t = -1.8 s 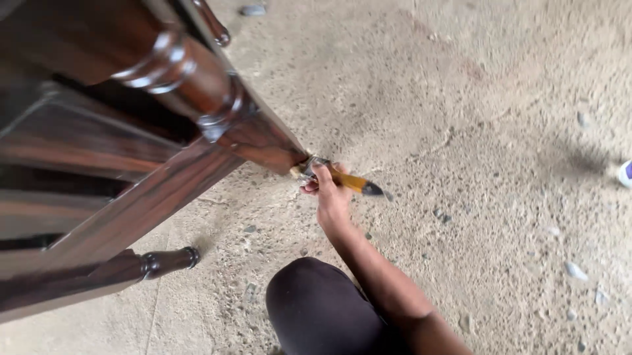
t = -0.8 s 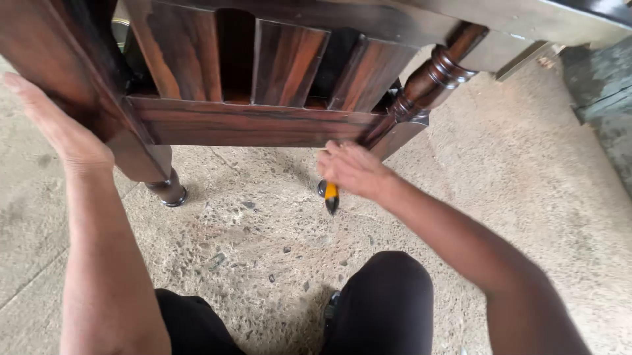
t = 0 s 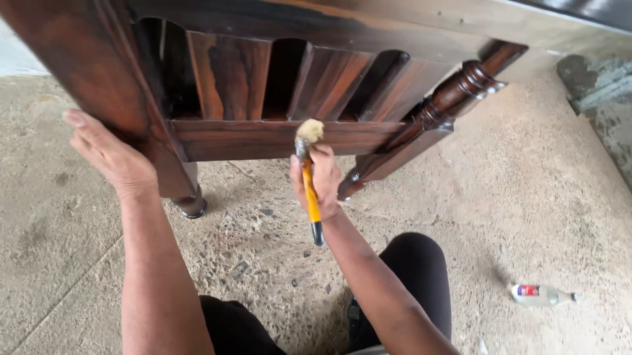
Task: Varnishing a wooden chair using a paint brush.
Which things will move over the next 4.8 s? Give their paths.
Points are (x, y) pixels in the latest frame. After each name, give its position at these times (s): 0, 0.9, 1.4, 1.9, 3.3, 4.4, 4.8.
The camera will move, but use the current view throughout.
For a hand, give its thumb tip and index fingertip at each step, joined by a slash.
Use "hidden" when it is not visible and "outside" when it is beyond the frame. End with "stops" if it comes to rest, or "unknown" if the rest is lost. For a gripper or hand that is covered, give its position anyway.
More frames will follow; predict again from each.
paint brush with yellow handle: (308, 179) (310, 187) (225, 195) (240, 197) (225, 137) (183, 102) (182, 97)
left hand: (75, 122)/(93, 115) (110, 114)/(119, 109) (97, 117)/(105, 108) (103, 121)/(110, 115) (96, 128)/(102, 120) outside outside
right hand: (302, 157)/(315, 154) (305, 163)/(314, 161) (209, 185)/(219, 185) (224, 191)/(233, 188) (189, 128)/(197, 135) (136, 90)/(155, 98) (133, 88)/(148, 96)

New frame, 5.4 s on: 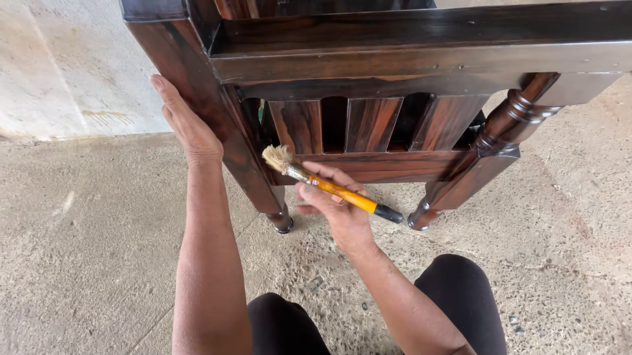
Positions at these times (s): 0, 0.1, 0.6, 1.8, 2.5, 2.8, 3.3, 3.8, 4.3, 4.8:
paint brush with yellow handle: (331, 187) (323, 185) (279, 167) (317, 172) (289, 156) (288, 137) (376, 139) (310, 116) (525, 120) (445, 147)
left hand: (155, 83)/(164, 78) (153, 83)/(166, 79) (150, 86)/(175, 75) (158, 77)/(194, 81) (164, 73)/(193, 99) (168, 70)/(200, 79) (188, 61)/(214, 93) (193, 61)/(219, 94) (200, 61)/(223, 96) (192, 75)/(202, 85)
right hand: (305, 190)/(304, 169) (304, 179)/(301, 162) (261, 160)/(269, 147) (294, 164)/(299, 151) (272, 148)/(278, 153) (270, 121)/(280, 118) (370, 115)/(379, 118) (292, 102)/(304, 110) (506, 98)/(509, 103) (428, 132)/(451, 104)

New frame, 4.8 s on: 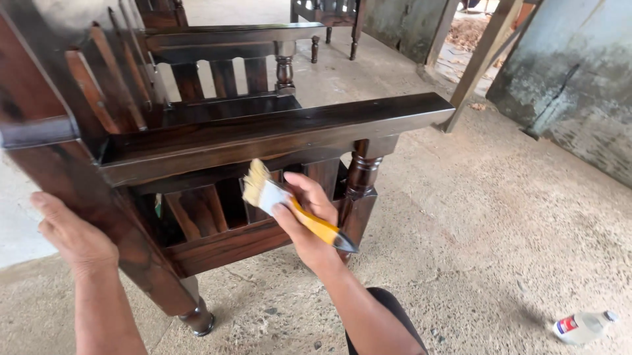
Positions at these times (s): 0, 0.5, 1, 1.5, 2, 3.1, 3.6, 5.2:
paint brush with yellow handle: (298, 211) (354, 215) (359, 190) (389, 186) (220, 217) (427, 187) (448, 199) (350, 209)
left hand: (36, 199)/(56, 204) (8, 206)/(41, 182) (12, 216)/(46, 193) (17, 212)/(62, 194) (28, 212)/(50, 181) (350, 157)/(350, 183) (350, 161)/(354, 173) (185, 315)/(198, 323)
right hand: (282, 203)/(292, 178) (349, 194)/(361, 181) (353, 170)/(359, 165) (369, 169)/(373, 169) (206, 215)/(213, 200) (410, 172)/(414, 173) (430, 184)/(432, 181) (343, 203)/(349, 205)

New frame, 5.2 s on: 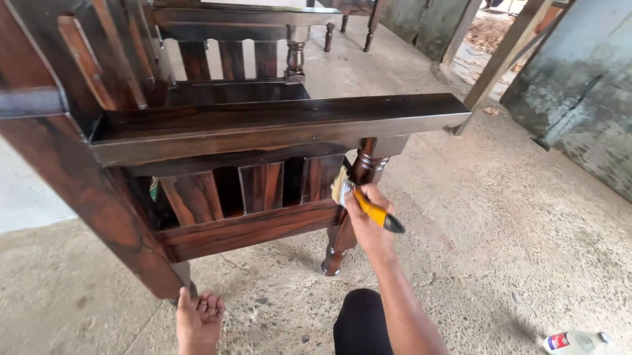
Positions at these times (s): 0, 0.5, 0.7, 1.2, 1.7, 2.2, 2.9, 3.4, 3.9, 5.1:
paint brush with yellow handle: (362, 200) (503, 179) (478, 173) (495, 96) (239, 123) (220, 127) (237, 87) (200, 157) (189, 152) (189, 154)
right hand: (356, 193)/(362, 196) (483, 159)/(489, 162) (460, 157)/(468, 159) (463, 96)/(465, 102) (223, 119)/(239, 121) (188, 122)/(194, 133) (215, 90)/(226, 94) (192, 153)/(181, 152) (182, 149)/(174, 144) (184, 158)/(182, 158)

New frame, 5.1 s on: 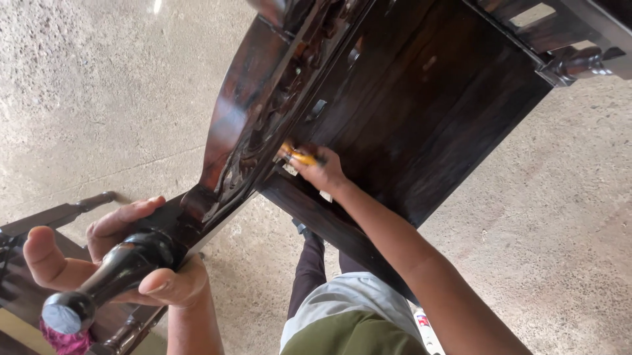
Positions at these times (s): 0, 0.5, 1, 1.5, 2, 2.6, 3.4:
paint brush with yellow handle: (300, 157) (293, 165) (351, 145) (337, 120) (325, 124) (328, 137) (343, 125)
left hand: (151, 278)/(36, 241) (154, 274)/(47, 242) (145, 272)/(57, 244) (142, 269)/(64, 240) (141, 271)/(60, 239) (146, 272)/(77, 239) (153, 265)/(82, 233)
right hand: (292, 163)/(296, 153) (291, 162)/(289, 152) (331, 153)/(332, 148) (324, 116)/(327, 116) (319, 126)/(324, 121) (324, 130)/(327, 127) (331, 120)/(334, 121)

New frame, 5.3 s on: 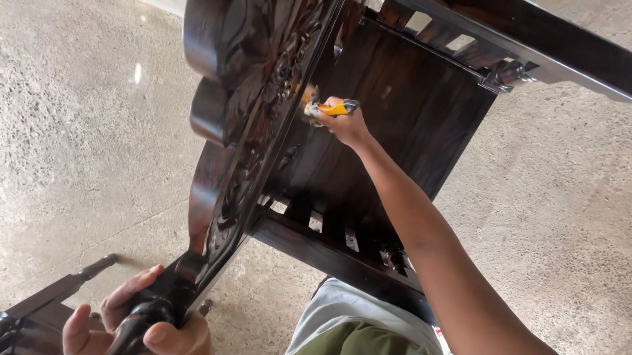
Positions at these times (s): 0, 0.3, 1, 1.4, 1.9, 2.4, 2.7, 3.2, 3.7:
paint brush with yellow handle: (329, 109) (320, 136) (335, 110) (333, 102) (321, 126) (372, 116) (370, 79) (339, 86) (337, 90)
right hand: (320, 109)/(326, 116) (315, 125)/(322, 128) (325, 112)/(330, 116) (324, 108)/(329, 113) (321, 117)/(319, 119) (356, 120)/(356, 120) (358, 81)/(363, 83) (331, 87)/(336, 87) (326, 97)/(328, 94)

